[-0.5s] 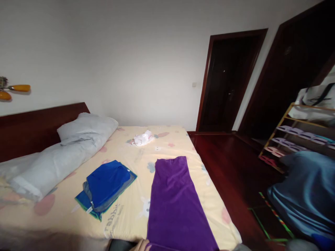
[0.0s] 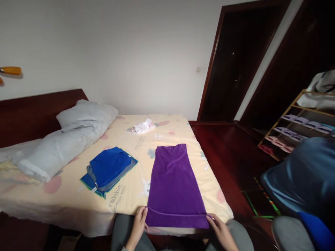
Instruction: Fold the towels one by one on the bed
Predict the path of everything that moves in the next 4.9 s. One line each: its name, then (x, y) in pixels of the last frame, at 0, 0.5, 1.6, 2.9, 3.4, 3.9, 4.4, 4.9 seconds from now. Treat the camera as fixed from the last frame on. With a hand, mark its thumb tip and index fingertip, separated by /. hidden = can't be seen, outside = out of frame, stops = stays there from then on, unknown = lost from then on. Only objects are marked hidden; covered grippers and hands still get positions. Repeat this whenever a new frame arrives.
purple towel: (175, 185) (174, 185) (174, 183) (175, 184) (175, 179) (174, 175) (174, 178) (175, 178)
left hand: (148, 208)/(149, 209) (147, 205)/(148, 205) (148, 218)/(148, 213) (146, 220)/(153, 207) (148, 205)/(150, 203) (148, 194)/(149, 197) (147, 203)/(148, 198) (146, 208)/(150, 203)
right hand: (207, 218)/(205, 218) (206, 213)/(205, 214) (208, 216)/(207, 214) (205, 219)/(202, 211) (208, 210)/(205, 211) (204, 196)/(202, 198) (205, 202)/(203, 202) (207, 203)/(206, 200)

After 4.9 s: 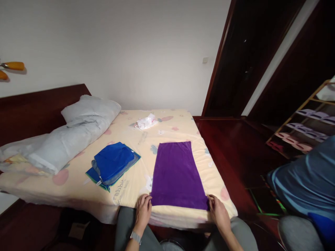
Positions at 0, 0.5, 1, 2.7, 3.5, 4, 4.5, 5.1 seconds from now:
purple towel: (178, 174) (178, 173) (178, 177) (179, 179) (178, 179) (177, 178) (178, 181) (177, 181)
right hand: (210, 199)/(209, 197) (207, 206)/(203, 197) (213, 216)/(206, 205) unknown

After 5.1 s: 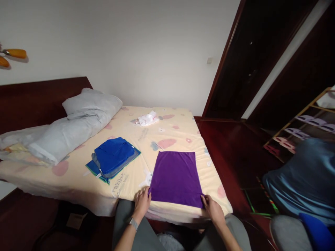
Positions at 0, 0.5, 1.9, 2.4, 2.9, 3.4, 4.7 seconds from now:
purple towel: (176, 178) (177, 177) (176, 180) (177, 179) (177, 182) (178, 182) (178, 189)
right hand: (202, 196)/(203, 198) (202, 207)/(198, 195) (204, 207)/(200, 196) (204, 203)/(199, 194) (204, 200)/(202, 202) (204, 194)/(202, 191) (203, 202)/(200, 194)

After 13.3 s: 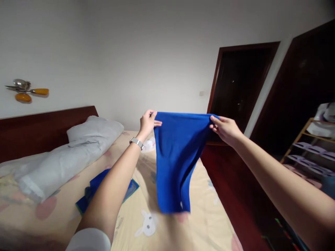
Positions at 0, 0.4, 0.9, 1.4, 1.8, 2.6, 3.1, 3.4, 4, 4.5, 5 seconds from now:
blue towel: (179, 157) (186, 143) (178, 203) (179, 213) (179, 209) (178, 210) (179, 210) (178, 209) (179, 215) (179, 211) (178, 211)
left hand: (158, 110)/(156, 114) (154, 136)/(154, 137) (158, 236)/(159, 240) outside (155, 243)/(156, 241) (153, 244)/(154, 240) outside outside/(164, 243) outside (152, 245)/(154, 245) (153, 246)/(152, 237)
right hand: (209, 115)/(212, 122) (217, 139)/(217, 143) (206, 246)/(203, 250) unknown

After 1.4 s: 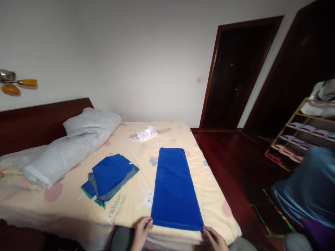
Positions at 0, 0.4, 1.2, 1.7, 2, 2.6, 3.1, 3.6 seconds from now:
left hand: (152, 220)/(153, 220) (154, 213)/(155, 212) (153, 214)/(154, 211) (174, 234)/(176, 218) (161, 229)/(162, 213) (150, 230)/(158, 224) (152, 215)/(154, 215) (153, 216)/(152, 209)

